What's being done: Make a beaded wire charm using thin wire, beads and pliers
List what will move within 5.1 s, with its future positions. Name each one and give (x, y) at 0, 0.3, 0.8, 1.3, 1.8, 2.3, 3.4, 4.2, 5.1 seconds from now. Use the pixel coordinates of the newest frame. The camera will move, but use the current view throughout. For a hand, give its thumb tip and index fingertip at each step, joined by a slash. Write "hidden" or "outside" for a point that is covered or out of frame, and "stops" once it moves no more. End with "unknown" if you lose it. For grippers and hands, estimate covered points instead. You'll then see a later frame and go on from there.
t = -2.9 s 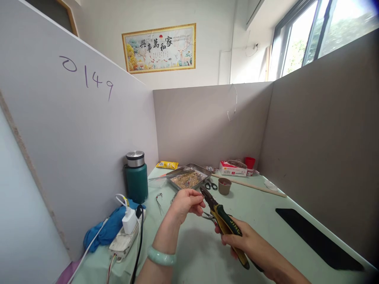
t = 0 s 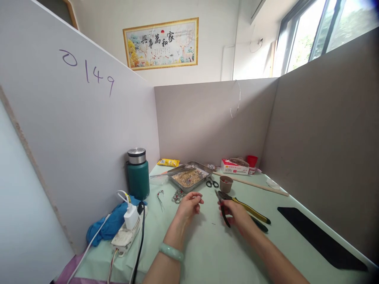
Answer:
small black needle-nose pliers: (223, 209) (219, 210) (215, 210) (215, 210) (215, 212) (217, 208) stops
right hand: (223, 202)/(217, 205) (218, 203)/(211, 200) (215, 210)/(207, 207) (214, 211)/(208, 207) (214, 212)/(208, 210) (216, 210)/(209, 205) (215, 211)/(209, 210) stops

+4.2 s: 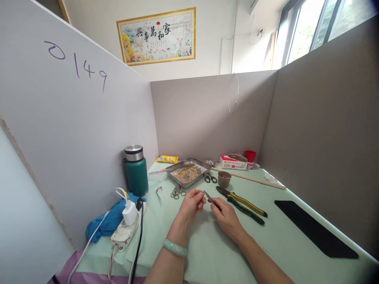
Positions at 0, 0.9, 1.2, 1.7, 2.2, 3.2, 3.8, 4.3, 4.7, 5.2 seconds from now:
small black needle-nose pliers: (214, 204) (213, 204) (213, 205) (213, 204) (212, 204) (213, 204) (217, 208) (223, 221) stops
thin beaded wire charm: (203, 192) (202, 192) (202, 192) (203, 193) (201, 192) (203, 194) (200, 190) (212, 199) (216, 201) (217, 201)
left hand: (205, 192)/(203, 196) (203, 190)/(204, 196) (203, 191)/(204, 198) (202, 192)/(204, 200) (203, 191)/(204, 198) (204, 191)/(206, 199) (200, 190)/(198, 192) (209, 196)/(211, 195) (217, 204)/(219, 200) (219, 206)/(223, 204)
right hand: (213, 205)/(207, 204) (213, 204)/(207, 203) (213, 206)/(207, 205) (212, 205)/(206, 205) (212, 204)/(206, 202) (213, 204)/(207, 204) (214, 206)/(213, 203) (218, 194)/(213, 198) (219, 194)/(218, 201) (216, 197)/(217, 204)

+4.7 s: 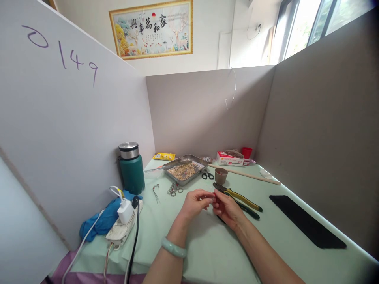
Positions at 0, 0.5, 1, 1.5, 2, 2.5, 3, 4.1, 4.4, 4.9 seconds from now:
small black needle-nose pliers: (220, 218) (220, 218) (220, 218) hidden hidden hidden hidden (219, 197) (216, 205) (217, 203)
thin beaded wire charm: (213, 197) (214, 198) (209, 191) (210, 195) (210, 197) (210, 198) (209, 200) (200, 188) (204, 190) (205, 191)
left hand: (213, 200)/(216, 197) (215, 202)/(219, 200) (203, 190)/(211, 192) (204, 191)/(209, 194) (204, 193)/(209, 195) (205, 194)/(209, 198) (208, 198)/(209, 201) (197, 186)/(200, 190) (202, 189)/(203, 195) (204, 190)/(204, 196)
right hand: (215, 190)/(214, 197) (213, 193)/(214, 201) (214, 192)/(208, 191) (218, 192)/(212, 193) (217, 194)/(212, 195) (216, 195)/(212, 199) (212, 195)/(212, 202) (223, 191)/(213, 191) (216, 198)/(205, 202) (216, 198)/(205, 200)

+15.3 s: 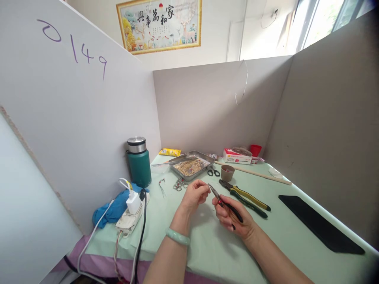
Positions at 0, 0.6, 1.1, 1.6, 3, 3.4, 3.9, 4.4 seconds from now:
small black needle-nose pliers: (223, 204) (219, 204) (221, 204) (222, 202) (220, 205) (219, 204) (222, 205) (224, 212)
thin beaded wire charm: (208, 185) (205, 184) (208, 186) (209, 186) (205, 185) (207, 184) (204, 184) (216, 190)
left hand: (209, 187)/(206, 188) (207, 185)/(204, 184) (211, 188)/(207, 186) (212, 187)/(208, 188) (208, 186)/(207, 189) (210, 186)/(208, 188) (206, 185)/(205, 186) (217, 193)/(215, 192)

